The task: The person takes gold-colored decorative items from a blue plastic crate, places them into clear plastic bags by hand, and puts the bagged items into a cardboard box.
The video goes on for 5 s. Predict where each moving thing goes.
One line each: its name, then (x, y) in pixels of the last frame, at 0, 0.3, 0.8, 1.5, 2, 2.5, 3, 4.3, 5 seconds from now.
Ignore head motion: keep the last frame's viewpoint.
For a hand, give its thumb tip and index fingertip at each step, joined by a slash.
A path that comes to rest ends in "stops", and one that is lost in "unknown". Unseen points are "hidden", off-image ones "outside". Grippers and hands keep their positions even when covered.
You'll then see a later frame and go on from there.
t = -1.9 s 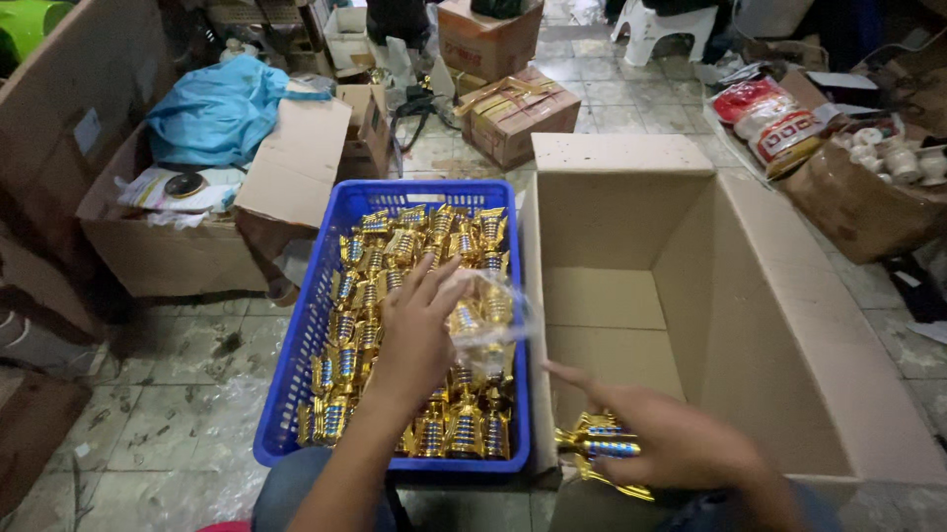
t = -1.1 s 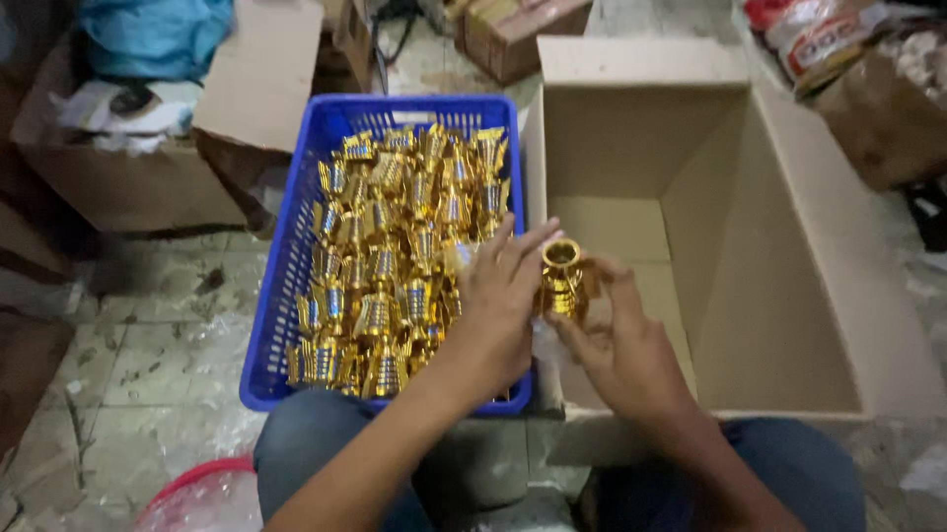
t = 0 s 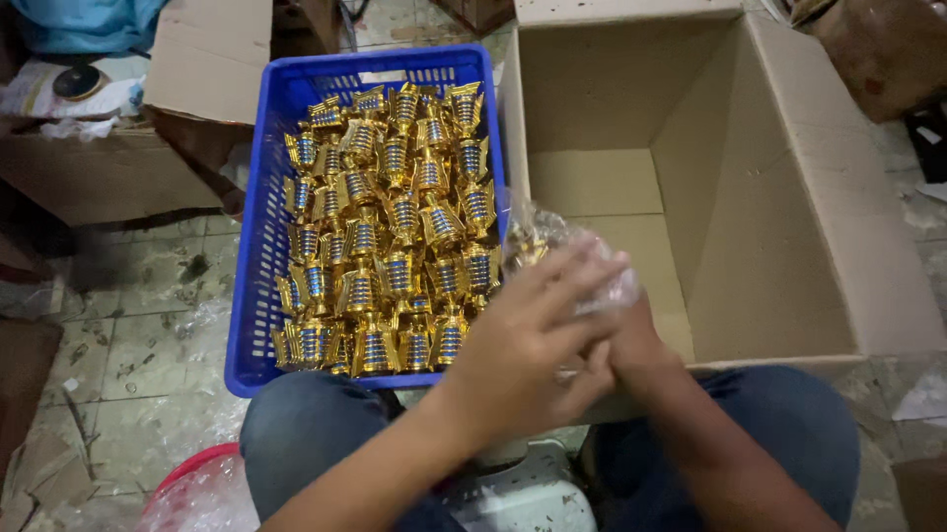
gold trophy ornament with blue stripes: (533, 248) (546, 252) (534, 271) (547, 289) (538, 288) (539, 304) (533, 303) (489, 304) (487, 286)
clear plastic bag: (570, 263) (569, 262) (583, 278) (569, 258) (553, 250) (561, 267) (579, 269) (546, 241) (539, 266)
left hand: (603, 346)/(606, 328) (530, 268)/(499, 225) (571, 282)/(544, 228) (541, 274)/(530, 251) (530, 243)/(512, 243) (568, 323)/(560, 276) (534, 323)/(547, 275) (483, 324)/(501, 261) (483, 311)/(507, 280)
right hand: (549, 308)/(560, 292) (537, 279)/(573, 218) (546, 307)/(547, 262) (613, 254)/(609, 250) (552, 309)/(555, 267) (561, 331)/(567, 295) (696, 250)/(697, 226) (670, 239)/(700, 204) (626, 277)/(637, 304)

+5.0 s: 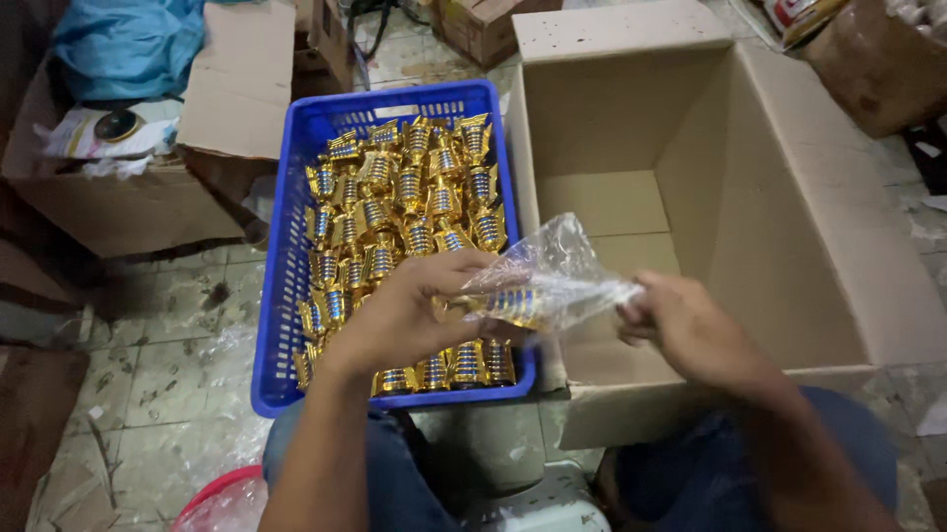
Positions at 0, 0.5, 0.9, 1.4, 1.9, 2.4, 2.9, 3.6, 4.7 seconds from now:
gold trophy ornament with blue stripes: (503, 303) (595, 327) (599, 351) (562, 297) (542, 292) (558, 271) (578, 354) (568, 320) (543, 310)
clear plastic bag: (550, 284) (604, 298) (602, 327) (566, 286) (546, 285) (563, 273) (577, 351) (562, 316) (542, 298)
left hand: (500, 326)/(521, 297) (494, 271)/(629, 299) (582, 289)/(624, 273) (519, 305)/(511, 295) (513, 258)/(540, 264) (578, 295)/(585, 305) (574, 309)/(575, 331) (548, 274)/(545, 309) (546, 272)/(538, 278)
right hand: (634, 293)/(645, 318) (665, 250)/(659, 269) (639, 257)/(606, 272) (600, 270)/(604, 289) (579, 283)/(598, 287) (595, 303)/(596, 338) (583, 294)/(577, 304) (561, 284)/(557, 253) (559, 288)/(548, 266)

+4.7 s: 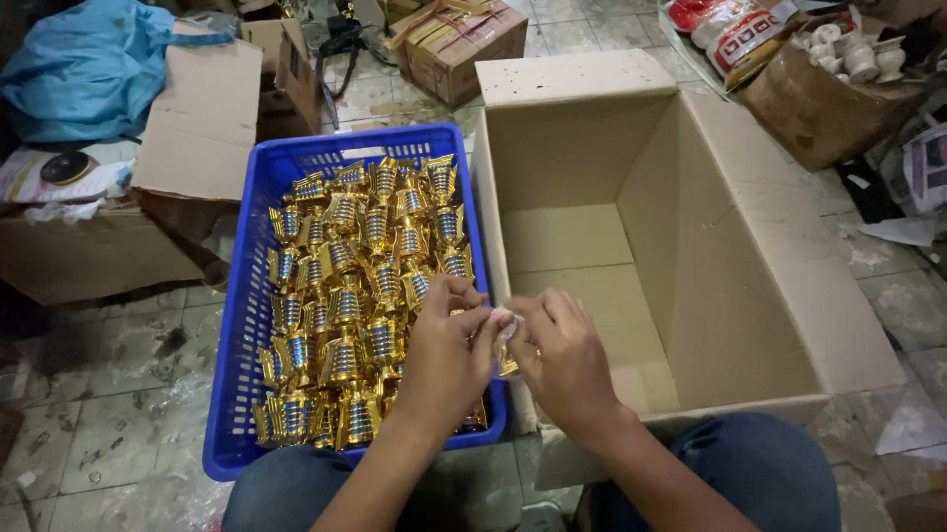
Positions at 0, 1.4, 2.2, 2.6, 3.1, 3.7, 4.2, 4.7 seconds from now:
gold trophy ornament with blue stripes: (506, 352) (513, 363) (516, 301) (524, 334) (510, 307) (514, 325) (495, 327) (544, 311)
clear plastic bag: (505, 340) (517, 360) (518, 298) (521, 329) (500, 296) (515, 321) (496, 322) (541, 308)
left hand: (506, 314)/(500, 320) (516, 318)/(527, 341) (487, 302)/(477, 317) (483, 296)/(476, 312) (458, 293)/(460, 306) (480, 291)/(474, 303) (451, 291)/(447, 306) (507, 315)/(524, 312)
right hand: (522, 329)/(510, 307) (539, 350)/(535, 327) (563, 310)/(570, 335) (551, 320)/(564, 345) (507, 355)/(515, 351) (555, 321)/(574, 345) (511, 363)/(523, 318) (526, 358)/(541, 262)

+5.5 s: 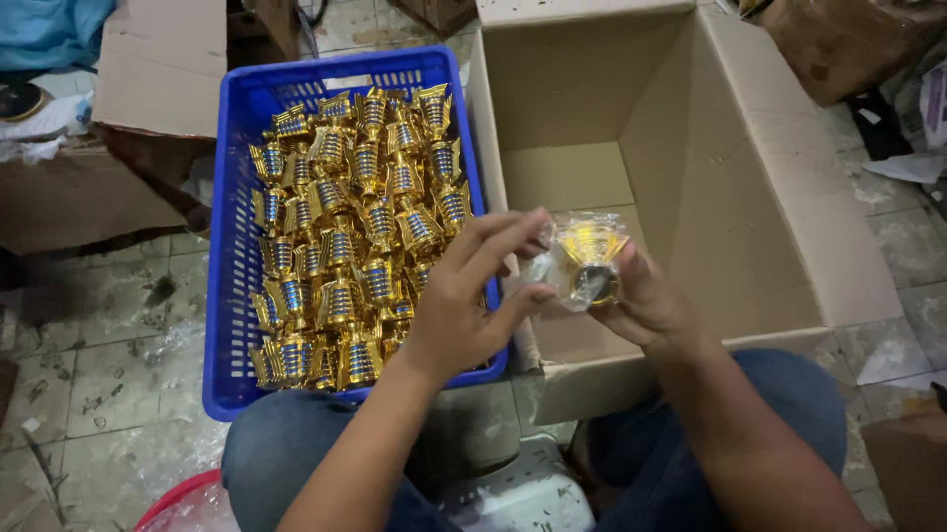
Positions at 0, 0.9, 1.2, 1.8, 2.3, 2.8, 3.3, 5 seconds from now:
gold trophy ornament with blue stripes: (590, 256) (576, 191) (575, 158) (508, 256) (507, 257) (509, 251) hidden hidden
clear plastic bag: (580, 259) (574, 195) (575, 159) (508, 256) (507, 257) (509, 251) hidden hidden
left hand: (545, 280)/(545, 217) (546, 277)/(551, 249) (487, 256)/(490, 220) (419, 311)/(418, 268) (427, 311)/(421, 268) (423, 290)/(424, 257) (350, 236)/(359, 197) (131, 427)/(134, 428)
right hand: (629, 236)/(547, 222) (609, 161)/(573, 176) (570, 165)/(582, 167) (500, 256)/(501, 246) (497, 261)/(494, 254) (503, 265)/(498, 242) (526, 133)/(522, 117) unknown

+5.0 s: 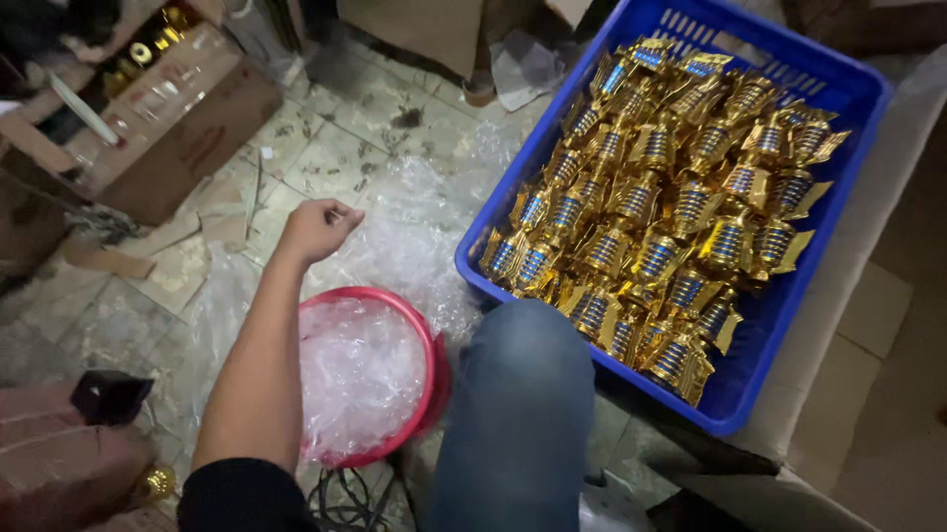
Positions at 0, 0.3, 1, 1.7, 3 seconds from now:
clear plastic bag: (397, 244) (432, 219) outside (900, 357) outside
left hand: (359, 218)/(355, 219) (414, 140)/(427, 152) outside (899, 326)/(890, 241) (823, 411)/(946, 368)

